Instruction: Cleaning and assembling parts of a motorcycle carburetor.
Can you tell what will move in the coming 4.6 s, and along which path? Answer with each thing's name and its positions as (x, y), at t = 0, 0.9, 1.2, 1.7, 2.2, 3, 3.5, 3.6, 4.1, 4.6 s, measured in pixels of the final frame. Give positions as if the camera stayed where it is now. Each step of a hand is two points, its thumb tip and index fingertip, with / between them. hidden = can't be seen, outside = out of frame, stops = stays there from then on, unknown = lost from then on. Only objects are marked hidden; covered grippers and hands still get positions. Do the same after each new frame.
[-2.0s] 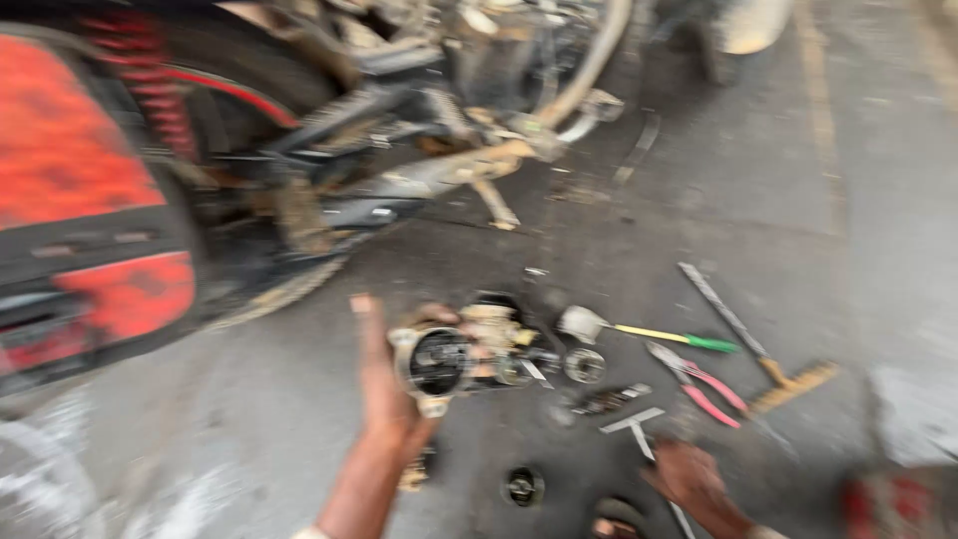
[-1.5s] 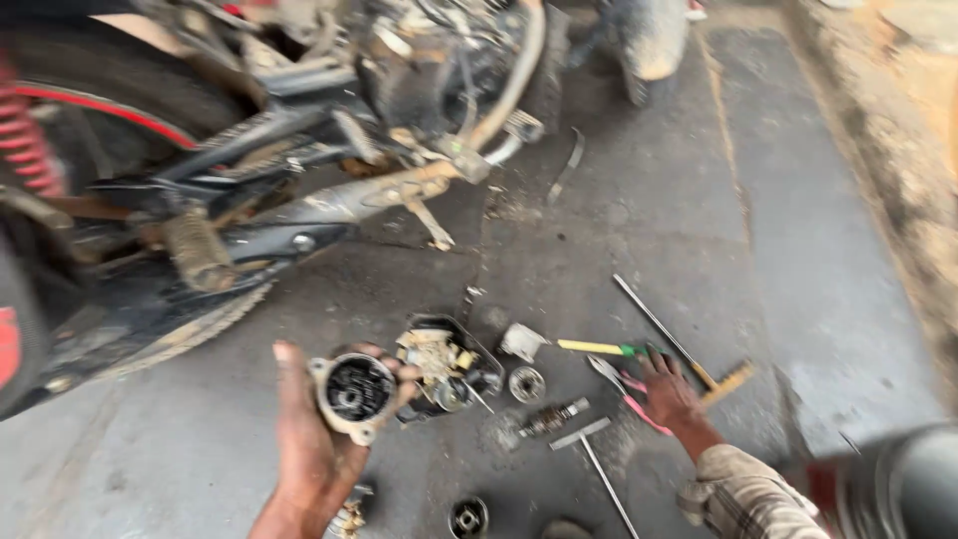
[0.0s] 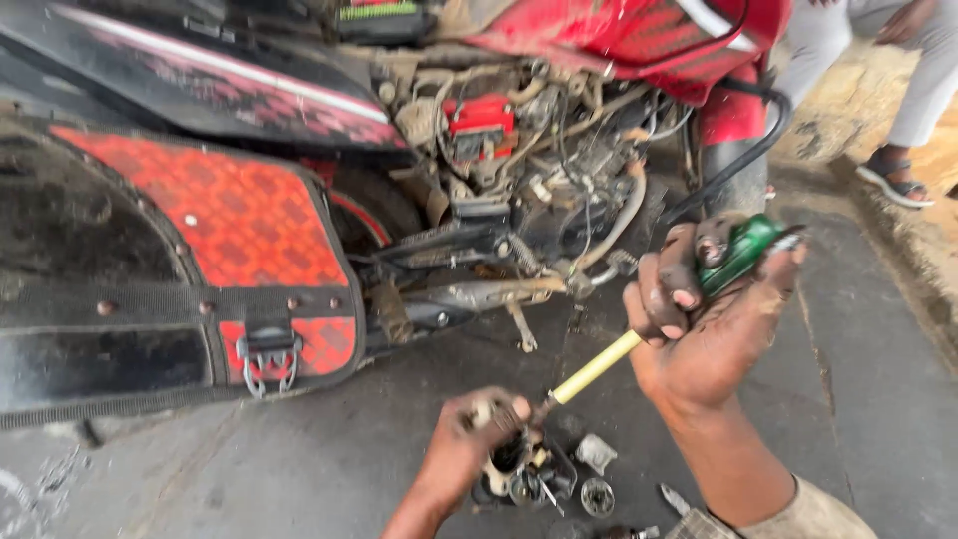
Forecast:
round metal motor end housing: (506, 446) (429, 399) (429, 402) (424, 401) (422, 401) (454, 417) (491, 430) (490, 436) (507, 445) (502, 444)
green-handled screwdriver with yellow shaft: (644, 332) (516, 386) (508, 393) (501, 400) (496, 402) (494, 404) (532, 387) (611, 338) (625, 351) (617, 359)
left hand: (522, 405)/(532, 418) (396, 360)/(423, 360) (392, 364)/(411, 366) (386, 363)/(407, 367) (382, 367)/(399, 372) (421, 379)/(431, 380) (451, 381)/(486, 392) (432, 391)/(496, 389) (442, 382)/(515, 413) (441, 380)/(516, 411)
right hand: (819, 254)/(722, 253) (596, 375)/(590, 356) (603, 411)/(594, 383) (593, 410)/(576, 394) (588, 414)/(569, 404) (584, 416)/(567, 398) (611, 381)/(621, 346) (710, 308)/(716, 289) (839, 284)/(718, 295) (858, 322)/(714, 299)

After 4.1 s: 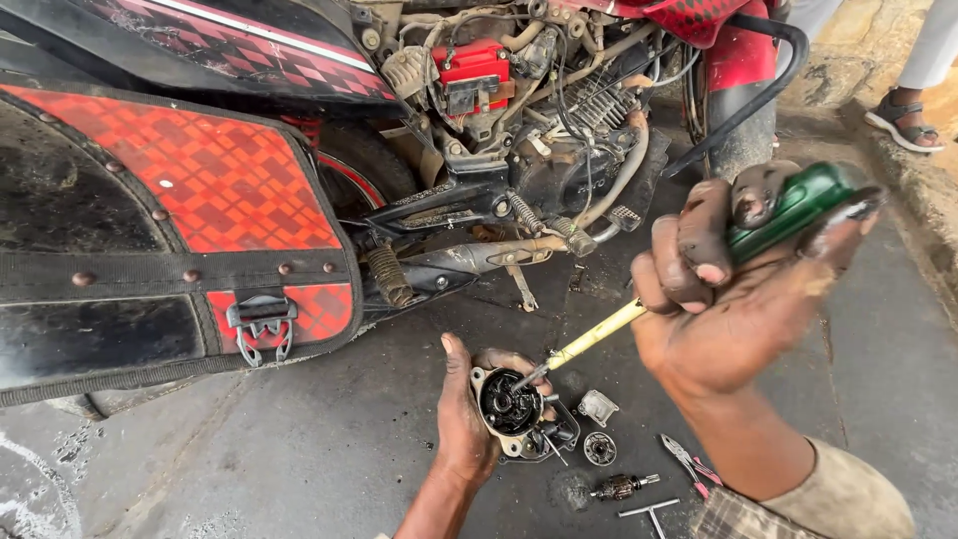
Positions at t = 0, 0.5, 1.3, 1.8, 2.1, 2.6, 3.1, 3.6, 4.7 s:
round metal motor end housing: (509, 403) (504, 401) (526, 431) (513, 423) (531, 437) (606, 516) (622, 532) (623, 535) outside
green-handled screwdriver with yellow shaft: (644, 305) (636, 314) (632, 338) (650, 335) (630, 337) (726, 392) (738, 415) (753, 438) (751, 457)
left hand: (442, 341)/(517, 371) (441, 339)/(518, 369) (473, 367)/(538, 405) (455, 365)/(521, 395) (486, 368)/(560, 391) (597, 459)/(616, 472) (614, 470)/(638, 498) (610, 472)/(634, 499) (619, 497)/(640, 520)
right hand: (884, 231)/(743, 246) (893, 273)/(735, 250) (813, 234)/(735, 281) (852, 218)/(778, 289) (793, 227)/(712, 268) (878, 298)/(815, 307) (914, 363)/(838, 377) (845, 354)/(818, 396) (832, 353)/(840, 404)

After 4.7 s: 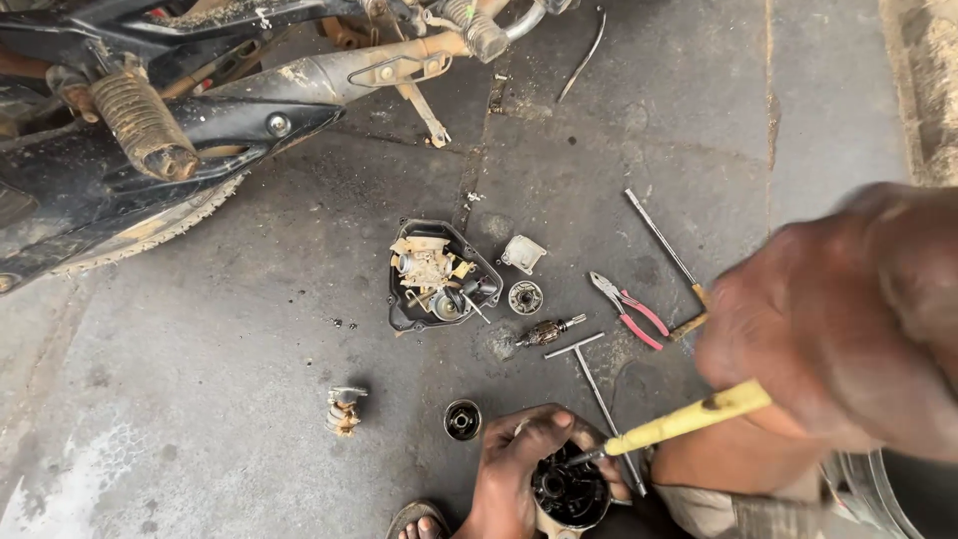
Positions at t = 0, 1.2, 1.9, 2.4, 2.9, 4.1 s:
round metal motor end housing: (570, 490) (579, 482) (583, 468) (579, 445) (577, 444) (532, 418)
green-handled screwdriver with yellow shaft: (748, 398) (773, 401) (755, 419) (644, 447) hidden (587, 401)
left hand: (561, 420)/(587, 443) (586, 407)/(616, 456) (603, 412)/(611, 436) (550, 361)/(602, 416) (558, 374)/(601, 413) (502, 352)/(550, 355)
right hand: (926, 239)/(914, 322) outside outside (954, 286)/(819, 417) unknown

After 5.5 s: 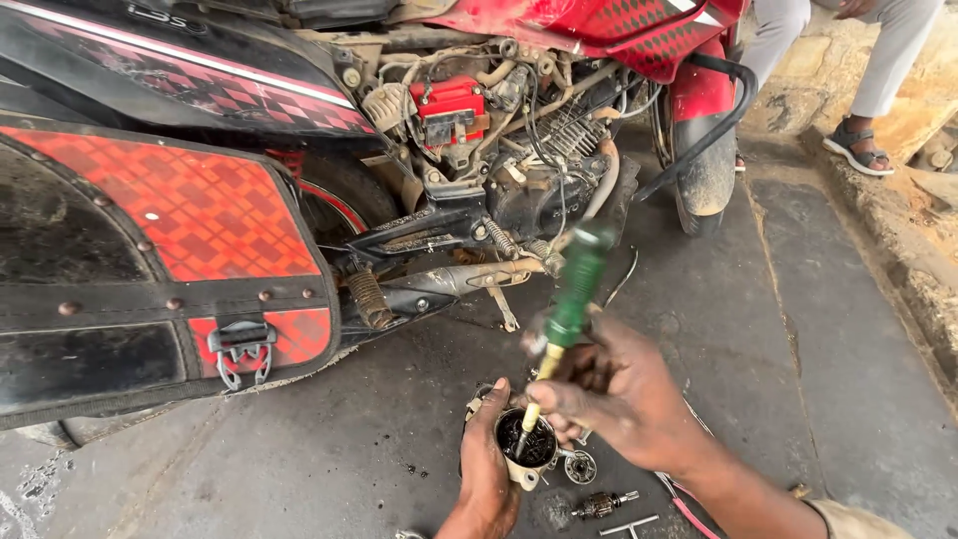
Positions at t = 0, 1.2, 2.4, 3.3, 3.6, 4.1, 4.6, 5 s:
round metal motor end housing: (525, 439) (496, 428) (501, 432) (489, 428) (498, 431) (508, 433) (482, 447) (499, 441)
green-handled screwdriver with yellow shaft: (552, 356) (559, 354) (576, 337) (672, 390) (571, 472) (574, 454) (600, 468) (608, 450)
left hand: (497, 382)/(542, 405) (458, 367)/(513, 399) (466, 368)/(517, 402) (452, 367)/(503, 397) (460, 372)/(507, 395) (474, 371)/(523, 393) (444, 389)/(495, 407) (470, 383)/(523, 411)
right hand: (542, 389)/(534, 344) (550, 388)/(535, 321) (576, 371)/(566, 313) (665, 320)/(603, 311) (513, 487)/(494, 427) (509, 465)/(510, 448) (542, 452)/(544, 445) (601, 407)/(591, 418)

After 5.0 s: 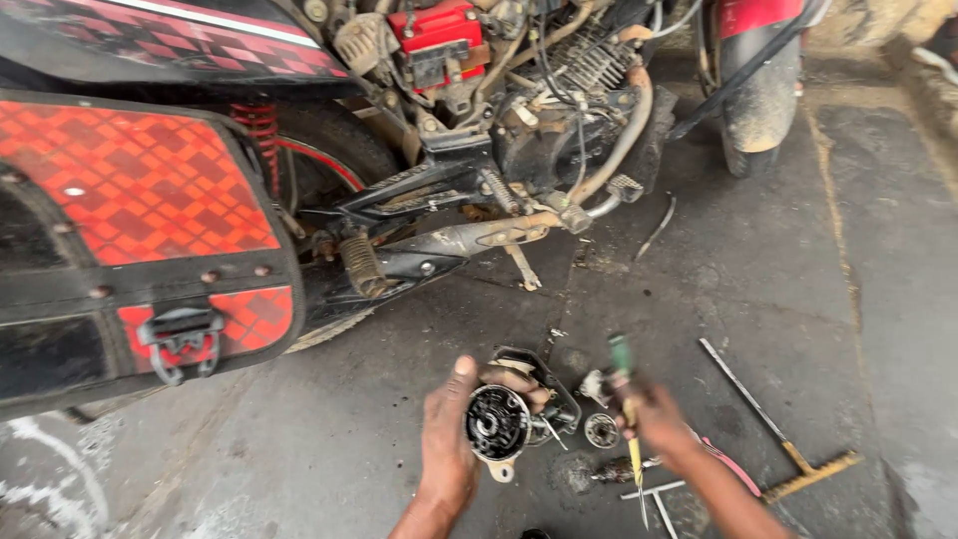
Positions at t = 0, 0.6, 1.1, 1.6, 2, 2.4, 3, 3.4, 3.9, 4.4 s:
round metal motor end housing: (495, 424) (616, 525) outside (620, 538) outside outside (597, 493) (605, 531) (593, 499) (564, 409)
green-handled screwdriver with yellow shaft: (630, 419) (861, 445) (774, 476) (769, 480) (823, 470) (812, 449) (754, 417) outside outside outside
small silver T-handle wrench: (663, 514) (663, 514) (663, 514) (663, 514) (663, 514) (663, 514) (663, 514) outside outside (734, 470)
left hand: (461, 362)/(524, 390) (613, 455)/(648, 505) (616, 459)/(654, 525) (610, 460)/(640, 509) (610, 468)/(642, 510) (615, 492)/(641, 511) (597, 456)/(611, 477) (599, 492)/(611, 499) (573, 460)/(594, 475) (521, 367)/(572, 383)
right hand: (623, 374)/(613, 385) outside outside/(919, 424) outside/(944, 509) (935, 440)/(935, 486) (931, 425)/(932, 462) (820, 365)/(802, 343) outside outside (727, 536)/(729, 510)

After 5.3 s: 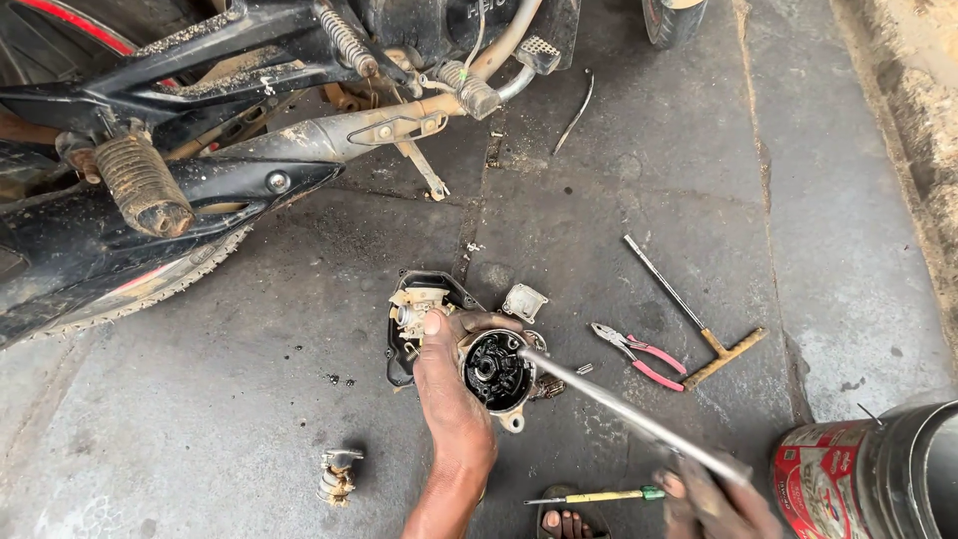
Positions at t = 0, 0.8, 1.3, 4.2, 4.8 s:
round metal motor end housing: (498, 371) (477, 383) (474, 385) (480, 370) (503, 460)
small silver T-handle wrench: (636, 418) (640, 415) (597, 402) hidden hidden
left hand: (427, 319)/(505, 325) (400, 325)/(487, 332) (401, 325)/(485, 334) (417, 311)/(484, 323) (466, 340)/(535, 406)

